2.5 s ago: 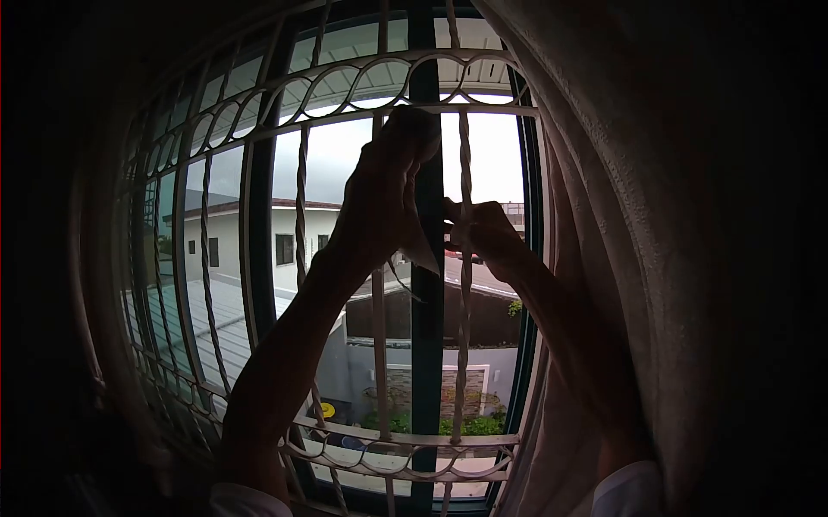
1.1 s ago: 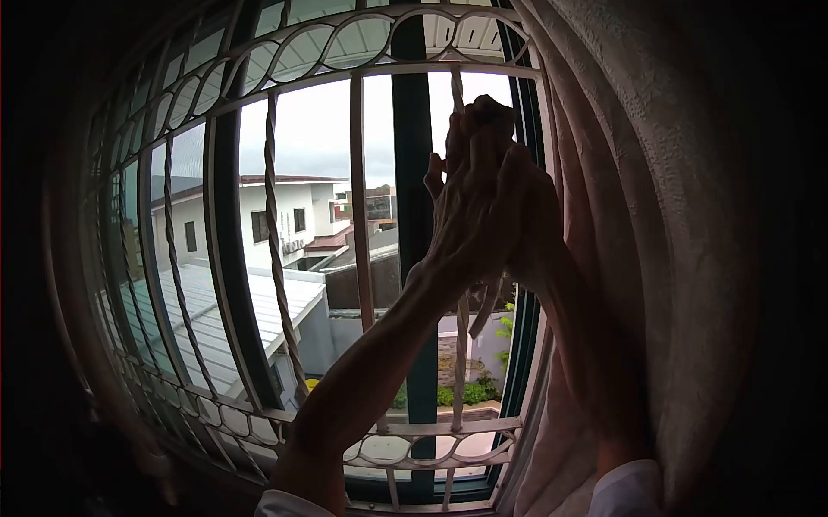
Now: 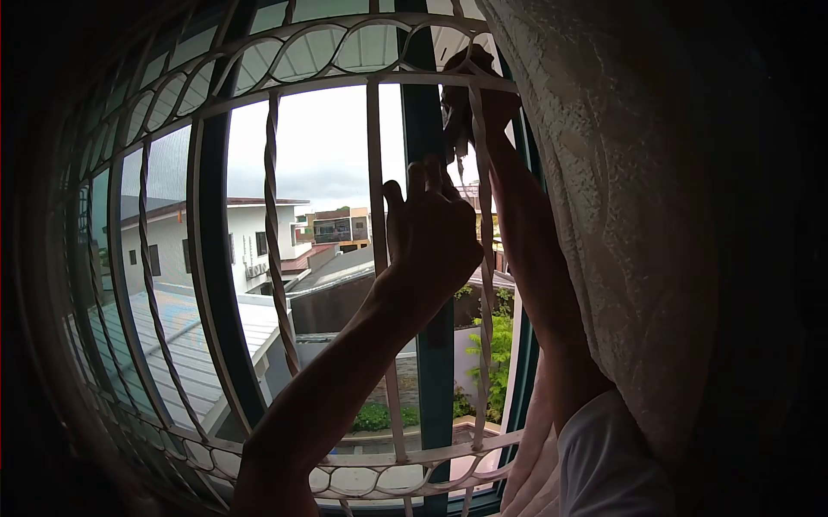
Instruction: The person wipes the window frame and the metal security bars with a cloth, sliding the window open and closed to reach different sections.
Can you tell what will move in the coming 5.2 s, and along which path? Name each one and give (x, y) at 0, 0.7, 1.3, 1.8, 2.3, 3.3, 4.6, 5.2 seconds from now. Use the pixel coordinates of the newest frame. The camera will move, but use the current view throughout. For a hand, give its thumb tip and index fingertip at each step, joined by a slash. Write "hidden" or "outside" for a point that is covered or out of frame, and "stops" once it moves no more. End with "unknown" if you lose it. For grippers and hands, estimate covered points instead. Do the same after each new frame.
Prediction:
grey cleaning cloth: (457, 114) (445, 64) (445, 126) (471, 206) (385, 442) (441, 335) (466, 445) (447, 414)
left hand: (454, 229)/(438, 199) (456, 248)/(443, 219) (419, 218)/(412, 195) (351, 230)/(365, 209) (355, 500)/(341, 433) (450, 358)/(443, 316) (465, 460)/(454, 442) (460, 426)/(450, 417)
right hand: (458, 84)/(456, 71) (432, 38)/(422, 24) (427, 85)/(420, 79) (463, 148)/(460, 134) (387, 435)/(372, 406) (502, 346)/(498, 343) (463, 329)/(447, 338) (458, 355)/(443, 335)

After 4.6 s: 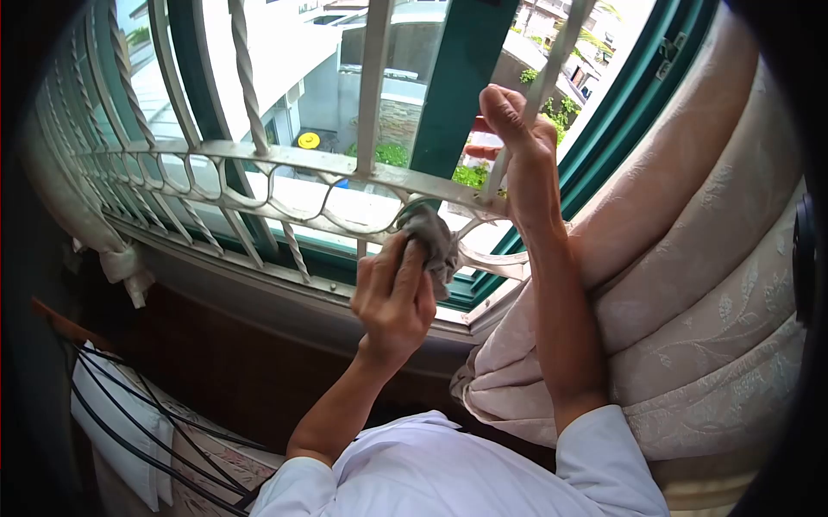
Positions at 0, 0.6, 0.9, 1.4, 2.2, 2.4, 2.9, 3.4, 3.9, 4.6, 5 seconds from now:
grey cleaning cloth: (431, 243) (431, 191) (421, 199) (366, 307) (402, 254) (401, 269) (400, 280) (383, 280) (392, 275) (404, 302) (444, 325)
left hand: (421, 262)/(417, 233) (439, 213)/(433, 197) (439, 211)/(434, 196) (365, 313)/(357, 297) (409, 259)/(409, 241) (407, 279)/(403, 265) (402, 294)/(403, 285) (394, 281)/(396, 289) (394, 273)/(389, 273) (397, 295)/(389, 290) (455, 339)/(445, 322)
right hand: (489, 87)/(467, 94) (463, 118)/(463, 89) (462, 124)/(453, 98) (480, 166)/(530, 144) (414, 263)/(406, 232) (420, 260)/(411, 235) (419, 265)/(418, 228) (419, 264)/(411, 241) (418, 260)/(416, 236) (411, 282)/(418, 259) (432, 295)/(422, 308)

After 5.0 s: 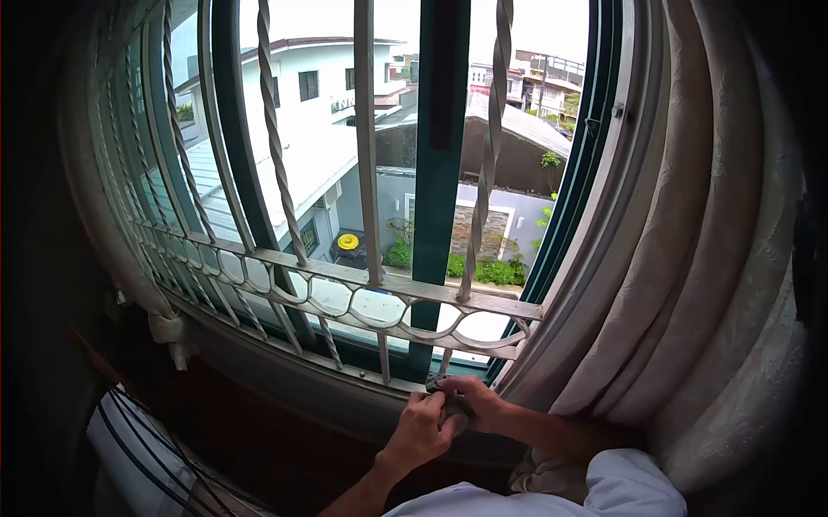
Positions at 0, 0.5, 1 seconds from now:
grey cleaning cloth: (450, 401) (459, 402) (488, 367)
green-framed sliding window pane: (339, 129) (333, 109) (320, 110)
left hand: (458, 412)/(449, 398) (443, 109)/(460, 67) (453, 71)/(461, 31)
right hand: (440, 377)/(433, 389) (465, 423)/(456, 367) (492, 377)/(490, 329)

